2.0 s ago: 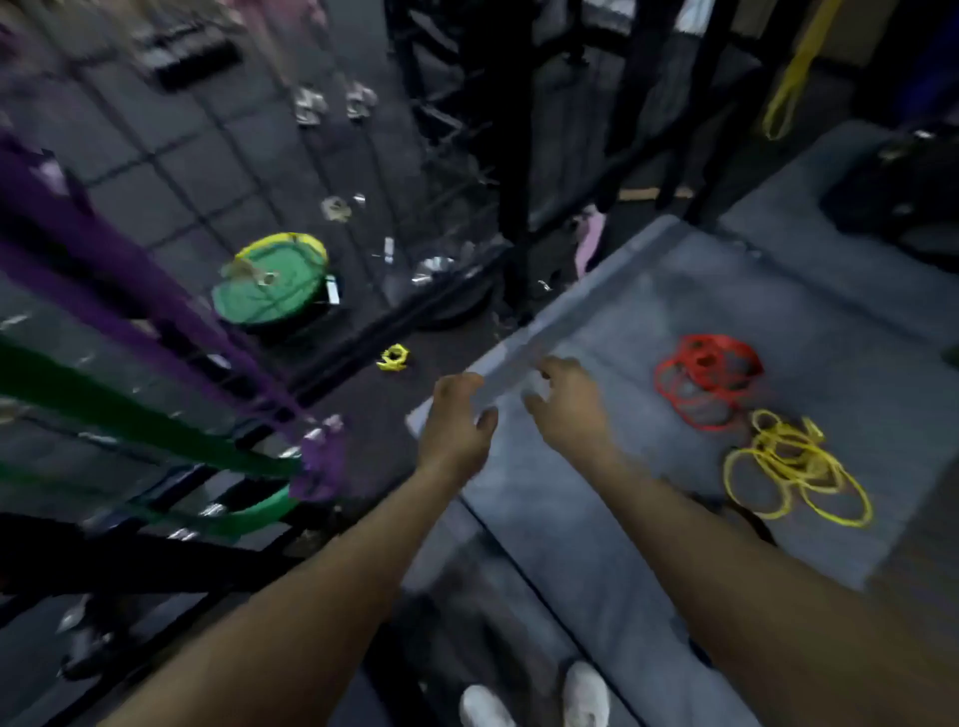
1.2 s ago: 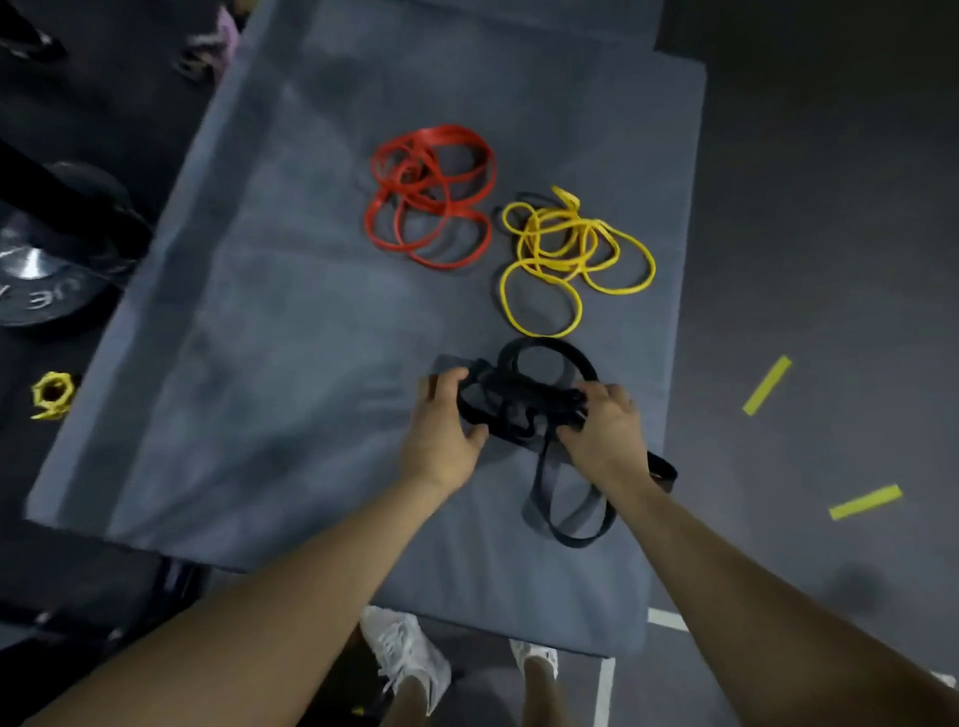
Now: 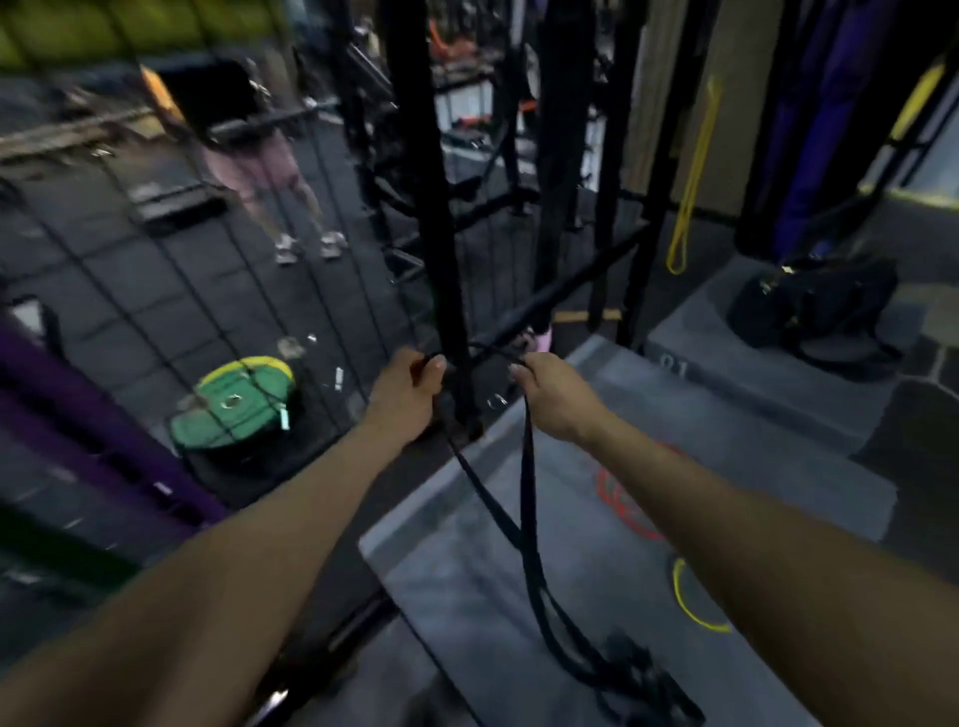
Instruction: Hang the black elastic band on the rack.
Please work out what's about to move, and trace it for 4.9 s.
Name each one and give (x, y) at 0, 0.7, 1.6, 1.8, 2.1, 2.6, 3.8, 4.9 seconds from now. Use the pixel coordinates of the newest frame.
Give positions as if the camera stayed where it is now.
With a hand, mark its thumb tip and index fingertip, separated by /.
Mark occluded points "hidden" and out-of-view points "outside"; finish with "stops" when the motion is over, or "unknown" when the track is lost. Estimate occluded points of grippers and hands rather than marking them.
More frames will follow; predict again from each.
black elastic band: (530, 555) (1, 96) outside outside outside outside outside outside
left hand: (437, 355)/(432, 369) outside outside outside outside outside outside outside
right hand: (511, 365)/(520, 388) outside outside outside outside outside outside outside

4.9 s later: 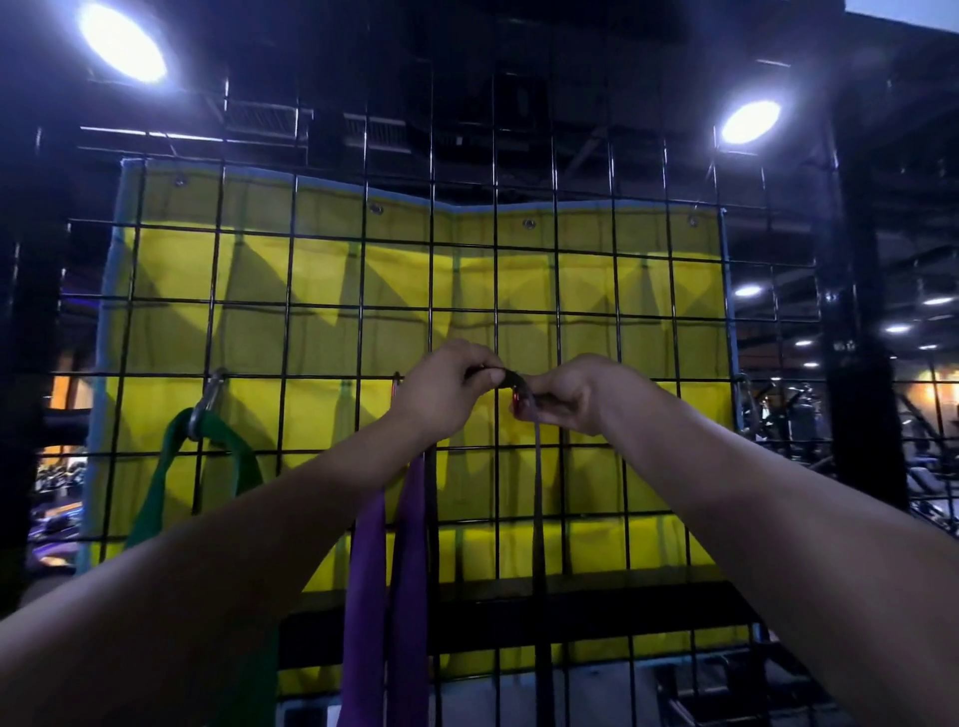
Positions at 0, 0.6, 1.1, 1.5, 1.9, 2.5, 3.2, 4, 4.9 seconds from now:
black elastic band: (538, 540) (560, 555) (559, 572) (565, 605) (568, 610) (573, 607) (592, 693) outside outside
left hand: (500, 369)/(502, 367) (498, 409)/(493, 419) (507, 416)/(507, 437) (518, 433)/(517, 436) (525, 400)/(515, 411) (532, 405)/(532, 389) (525, 588)/(508, 512) outside outside
right hand: (509, 385)/(517, 397) (501, 390)/(521, 398) (505, 378)/(522, 397) (533, 441)/(531, 407) (541, 440)/(535, 410) (549, 420)/(549, 408) (568, 577)/(576, 541) outside outside

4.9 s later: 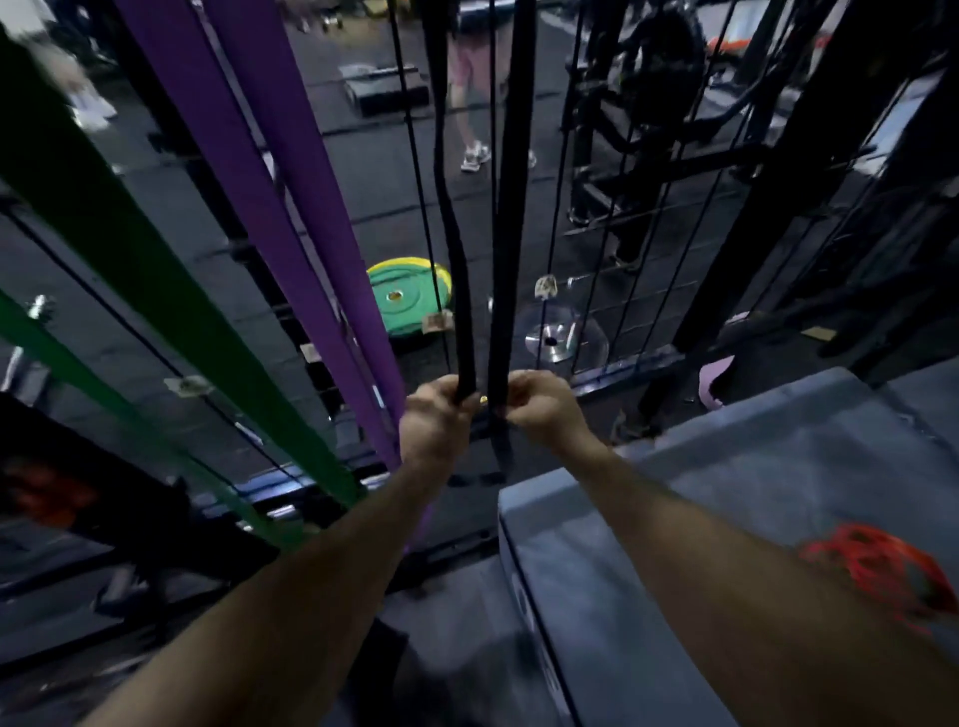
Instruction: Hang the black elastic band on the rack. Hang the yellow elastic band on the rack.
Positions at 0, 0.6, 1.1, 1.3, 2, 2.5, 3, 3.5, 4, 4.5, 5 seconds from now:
black elastic band: (494, 270) (495, 346) (574, 387) (600, 384) (501, 379) outside stops
left hand: (480, 396)/(484, 392) (475, 477)/(477, 472) (448, 494)/(442, 491) (432, 494)/(427, 493) (493, 506)/(479, 476) (656, 531)/(645, 511) (834, 648)/(831, 624) (844, 710)/(857, 695) (952, 716)/outside outside outside
right hand: (495, 413)/(494, 408) (507, 472)/(505, 469) (581, 464)/(583, 472) (608, 469)/(606, 471) (537, 497)/(528, 489) (701, 537)/(701, 515) (888, 700)/(904, 694) outside outside outside outside

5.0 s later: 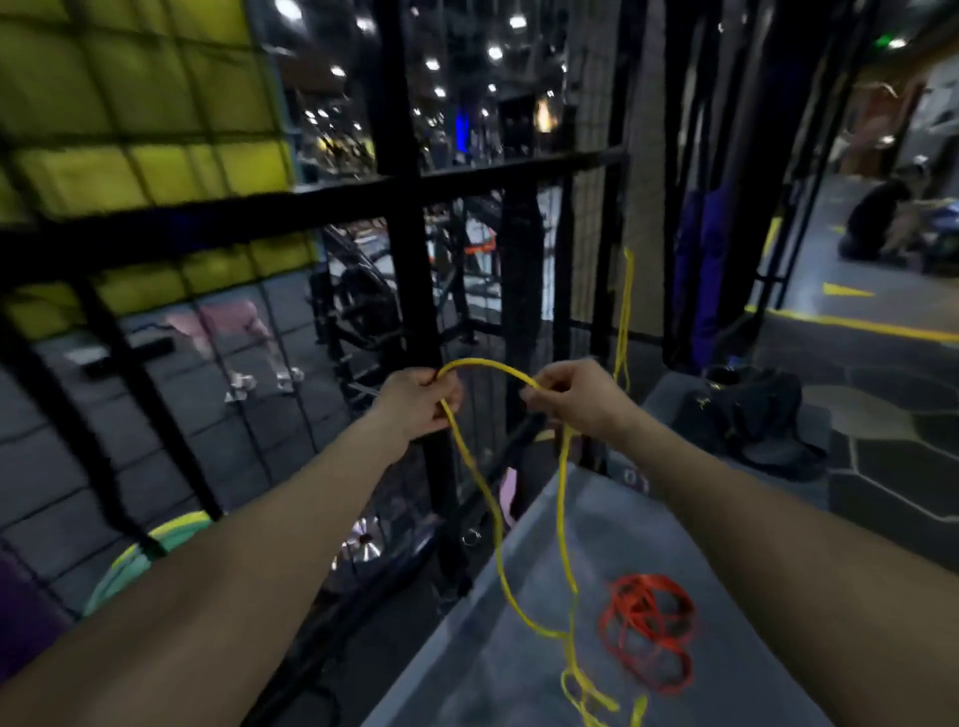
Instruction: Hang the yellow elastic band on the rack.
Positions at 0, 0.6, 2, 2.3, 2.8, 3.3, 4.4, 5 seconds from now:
yellow elastic band: (554, 585) (332, 395) (156, 215) (176, 206) (189, 197) (189, 199) (174, 209) (205, 231)
left hand: (454, 375)/(462, 387) (260, 135)/(266, 148) outside outside outside outside outside (133, 24)/(129, 23)
right hand: (517, 394)/(530, 407) (279, 135)/(298, 164) outside outside outside outside outside outside

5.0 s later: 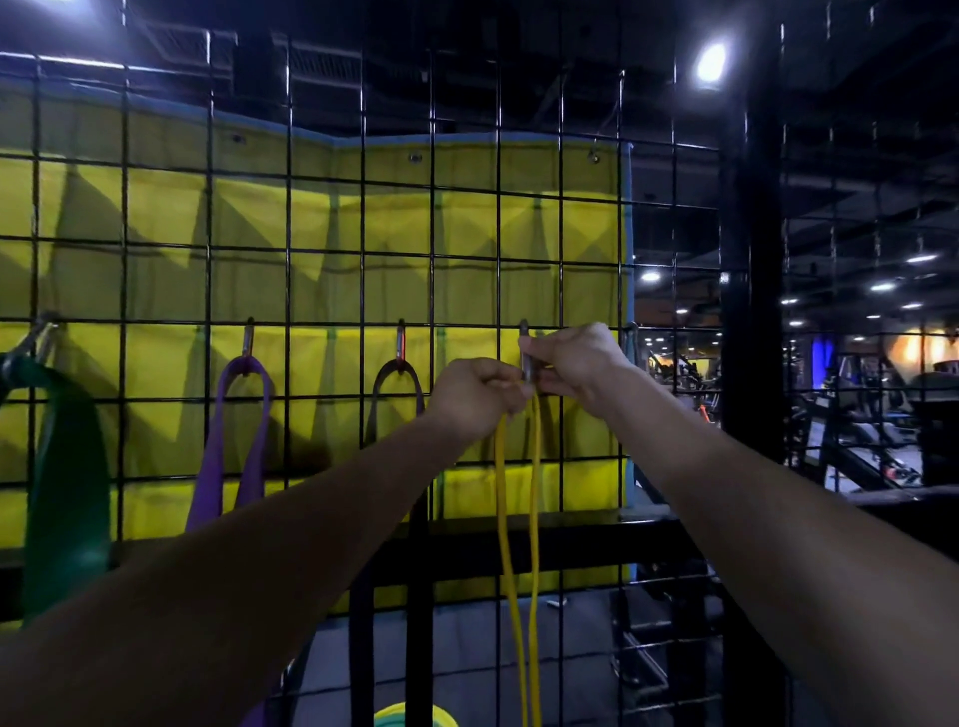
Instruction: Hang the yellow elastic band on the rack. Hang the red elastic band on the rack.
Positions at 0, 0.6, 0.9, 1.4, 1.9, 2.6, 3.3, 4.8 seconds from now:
yellow elastic band: (520, 552) (527, 559) (528, 566) (531, 616) outside outside outside (525, 700)
left hand: (523, 389)/(522, 384) (529, 390)/(523, 378) (519, 416)/(518, 388) (511, 475)/(508, 453) (532, 650)/(537, 618) outside outside outside
right hand: (518, 343)/(522, 352) (527, 344)/(530, 360) (521, 369)/(521, 371) (542, 458)/(546, 438) (586, 683)/(586, 677) outside outside unknown

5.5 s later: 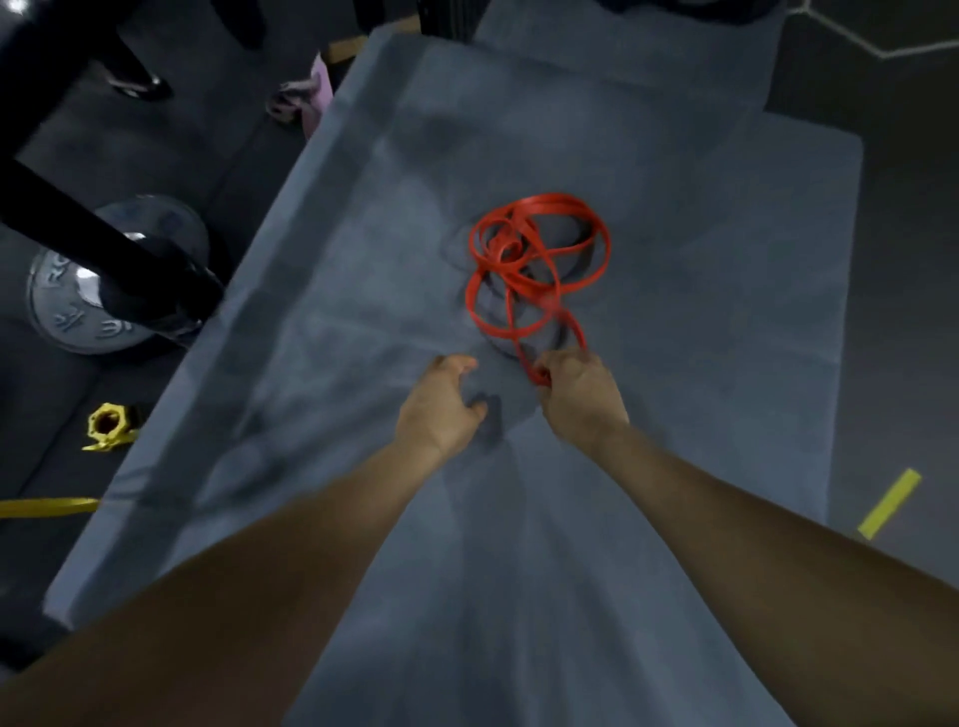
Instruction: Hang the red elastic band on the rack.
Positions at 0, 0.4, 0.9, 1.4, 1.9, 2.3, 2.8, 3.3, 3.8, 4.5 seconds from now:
red elastic band: (535, 273) (431, 218) hidden hidden hidden hidden hidden hidden hidden hidden
left hand: (482, 399)/(470, 357) (393, 147)/(384, 49) unknown
right hand: (550, 380)/(542, 367) (407, 85)/(393, 96) unknown

